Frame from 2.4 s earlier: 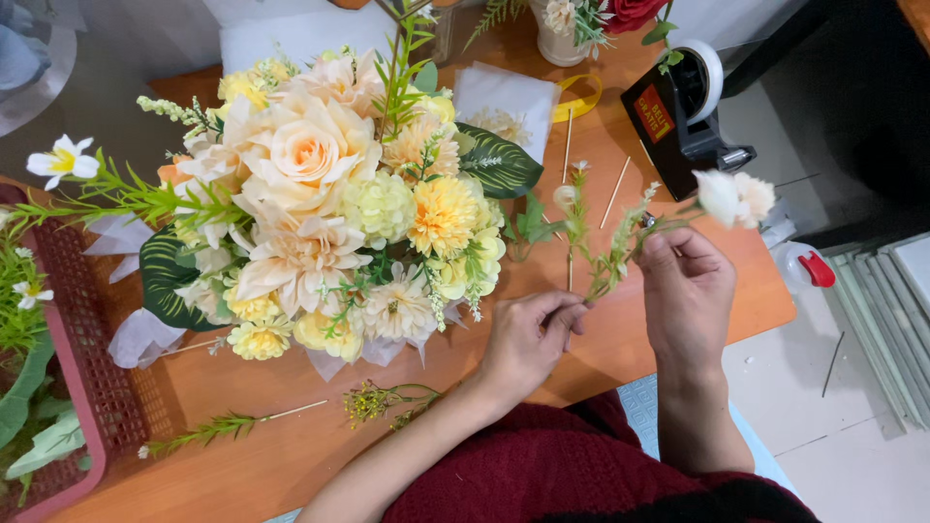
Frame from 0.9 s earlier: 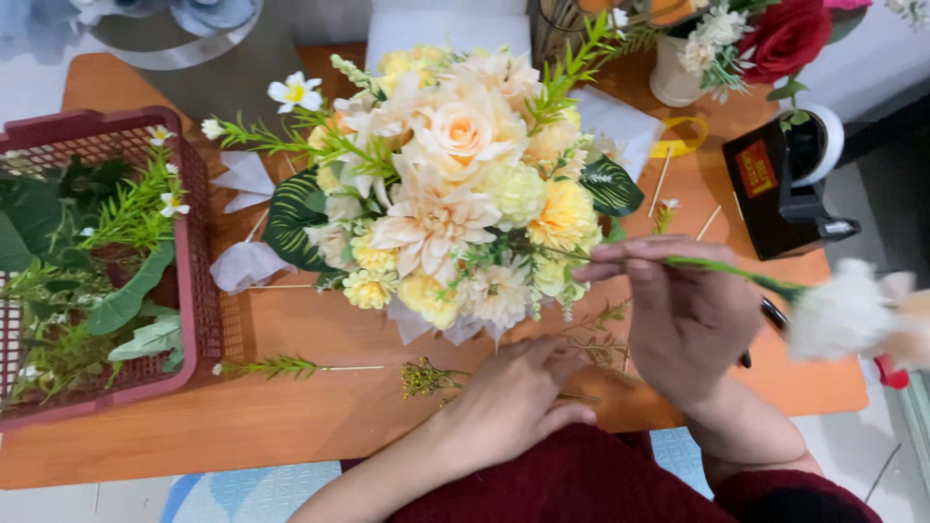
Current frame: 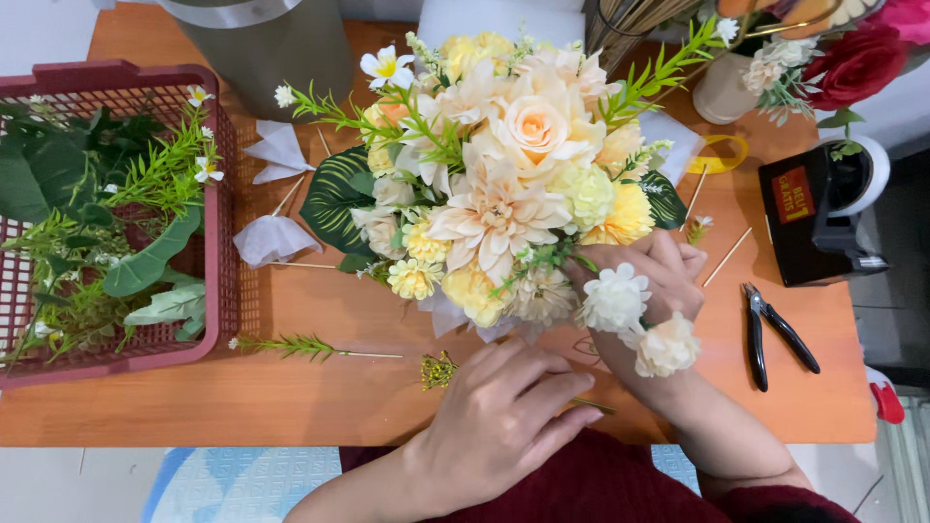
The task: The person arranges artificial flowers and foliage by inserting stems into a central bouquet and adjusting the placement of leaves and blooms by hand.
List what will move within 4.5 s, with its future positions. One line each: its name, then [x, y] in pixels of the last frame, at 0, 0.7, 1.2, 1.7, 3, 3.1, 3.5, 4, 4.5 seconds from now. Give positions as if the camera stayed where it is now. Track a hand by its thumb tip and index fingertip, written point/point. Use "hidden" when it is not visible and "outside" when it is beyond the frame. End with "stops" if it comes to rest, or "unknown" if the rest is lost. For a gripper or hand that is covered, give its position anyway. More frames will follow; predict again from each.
stem with white and peach blooms: [628, 312] [625, 309] [614, 300] [616, 302] [810, 377] [803, 408] [792, 371] [754, 449] [773, 448]
left hand: [601, 409]/[586, 386] [585, 385]/[571, 366] [587, 390]/[584, 368] [591, 404]/[588, 384] [555, 361]/[567, 370] [557, 358]/[571, 367] [545, 361]/[541, 377] [549, 362]/[538, 391] [553, 355]/[554, 365]
right hand: [569, 258]/[574, 276] [574, 252]/[578, 271] [598, 261]/[580, 279] [594, 273]/[603, 313] [656, 374]/[639, 382] [650, 402]/[632, 387] [679, 385]/[631, 377] [670, 443]/[630, 418] [674, 427]/[642, 393]

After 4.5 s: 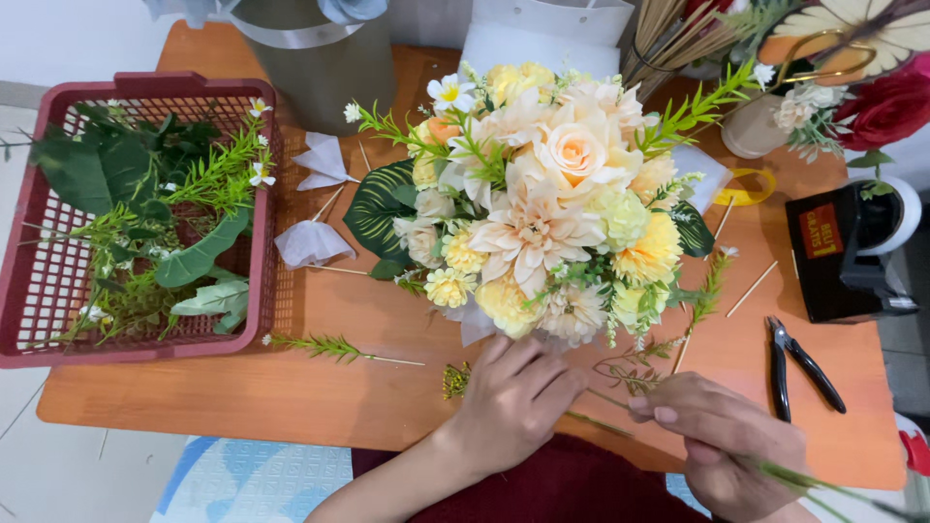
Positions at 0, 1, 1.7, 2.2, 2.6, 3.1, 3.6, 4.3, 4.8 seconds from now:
stem with white and peach blooms: [792, 477] [648, 310] [623, 320] [679, 322] [646, 349] [655, 353] [658, 351] [661, 330] [660, 317]
left hand: [575, 372]/[575, 382] [578, 370]/[584, 349] [583, 328]/[613, 298] [548, 335]/[517, 320] [531, 345]/[476, 334] [534, 370]/[477, 297] [531, 353]/[483, 291] [491, 317]/[469, 326] [497, 324]/[476, 327]
right hand: [694, 449]/[662, 415] [602, 282]/[603, 283] [607, 309]/[632, 322] [600, 287]/[612, 286] [598, 289]/[610, 300] [595, 291]/[610, 306] [588, 304]/[604, 296] [606, 300]/[605, 302] [606, 280]/[614, 304]

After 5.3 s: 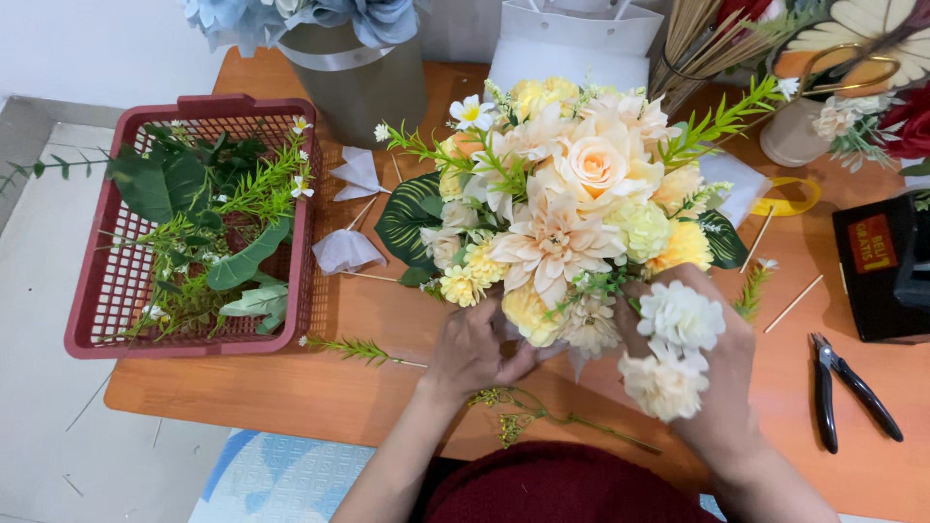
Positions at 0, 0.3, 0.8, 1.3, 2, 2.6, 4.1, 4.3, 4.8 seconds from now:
stem with white and peach blooms: [670, 343] [690, 373] [684, 339] [663, 332] [677, 335] [667, 326] [822, 448] [828, 420] [851, 422]
left hand: [536, 344]/[500, 315] [548, 342]/[518, 282] [565, 343]/[561, 285] [568, 349]/[558, 283] [564, 345]/[560, 274] [571, 345]/[561, 270] [591, 377]/[609, 350] [600, 380]/[615, 355] [599, 371]/[603, 366]
right hand: [623, 297]/[648, 314] [619, 291]/[627, 294] [624, 290]/[699, 196] [596, 308]/[678, 191] [607, 286]/[674, 201] [636, 286]/[652, 239] [721, 418]/[692, 406] [724, 421]/[685, 397] [678, 391]/[686, 387]

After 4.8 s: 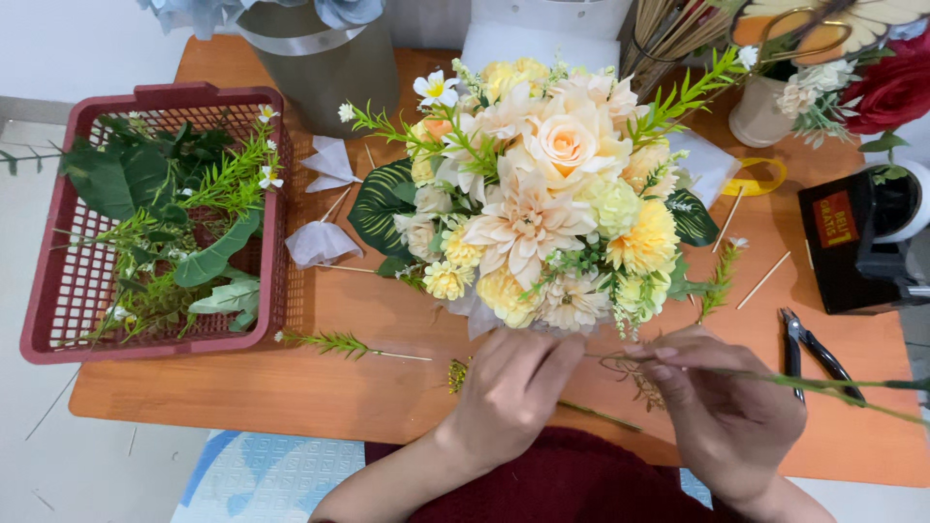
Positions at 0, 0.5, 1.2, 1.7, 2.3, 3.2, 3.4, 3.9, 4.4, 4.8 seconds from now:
stem with white and peach blooms: [814, 385] [815, 380] [714, 330] [644, 320] [618, 343] [582, 355] [570, 346] [611, 323] [605, 318] [583, 299]
left hand: [574, 349]/[577, 344] [565, 342]/[580, 330] [618, 335]/[588, 293] [605, 340]/[578, 299] [568, 327]/[576, 305] [582, 336]/[580, 301] [584, 336]/[585, 304] [596, 352]/[582, 322] [598, 346]/[579, 329] [597, 345]/[567, 338]
right hand: [652, 366]/[659, 361] [664, 362]/[656, 354] [606, 289]/[593, 269] [586, 287]/[587, 286] [588, 286]/[611, 299] [584, 293]/[610, 299] [577, 299]/[601, 303] [589, 306]/[599, 284] [594, 286]/[596, 290] [591, 275]/[600, 301]

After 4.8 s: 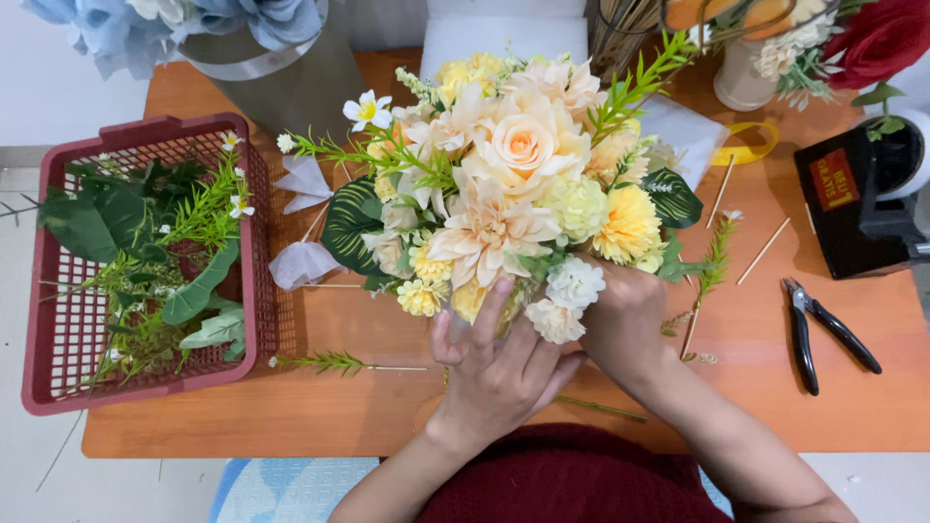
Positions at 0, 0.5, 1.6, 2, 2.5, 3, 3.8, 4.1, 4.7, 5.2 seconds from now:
stem with white and peach blooms: [565, 298] [570, 293] [561, 298] [557, 290] [567, 275] [583, 280] [575, 281] [573, 275] [578, 272] [588, 278]
left hand: [580, 347]/[550, 342] [577, 340]/[558, 333] [570, 336]/[558, 340] [564, 363]/[584, 326] [583, 353]/[581, 307] [614, 354]/[585, 261] [587, 359]/[570, 275] [550, 300]/[548, 280] [567, 316]/[550, 289] [570, 339]/[586, 280]
right hand: [571, 272]/[583, 298] [608, 292]/[605, 318] [598, 290]/[592, 303] [593, 282]/[591, 289] [598, 281]/[591, 277] [598, 276]/[598, 271] [585, 284]/[585, 274] [584, 270]/[600, 263] [587, 309]/[583, 311] [607, 308]/[607, 300]

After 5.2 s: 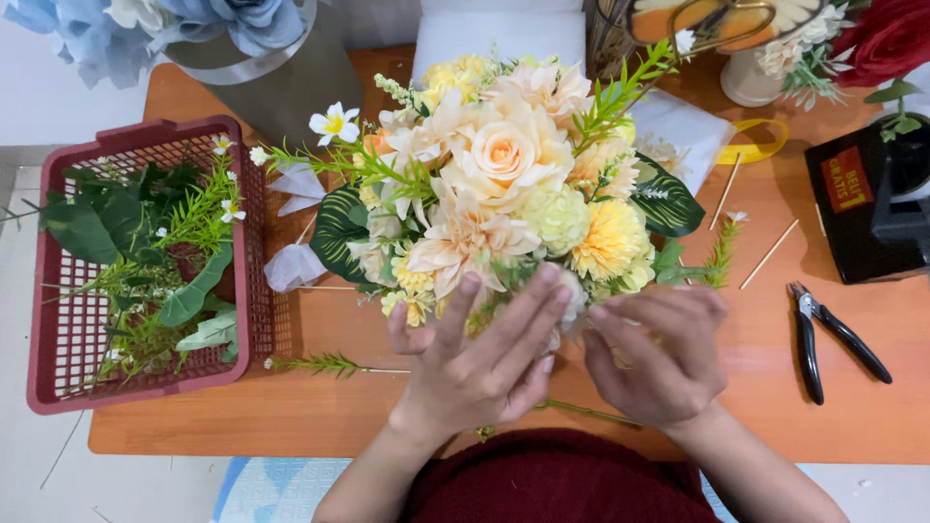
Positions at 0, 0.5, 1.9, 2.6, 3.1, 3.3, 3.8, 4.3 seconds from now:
left hand: [551, 357]/[568, 297] [564, 398]/[566, 307] [559, 398]/[512, 313] [578, 365]/[521, 286] [562, 415]/[544, 307] [527, 397]/[516, 332] [522, 313]/[527, 307] [508, 413]/[510, 402]
right hand: [590, 325]/[589, 318] [589, 337]/[573, 336] [568, 275]/[569, 274] [607, 289]/[592, 284] [603, 306]/[588, 310] [601, 303]/[596, 303] [583, 282]/[593, 288] [643, 299]/[649, 281]

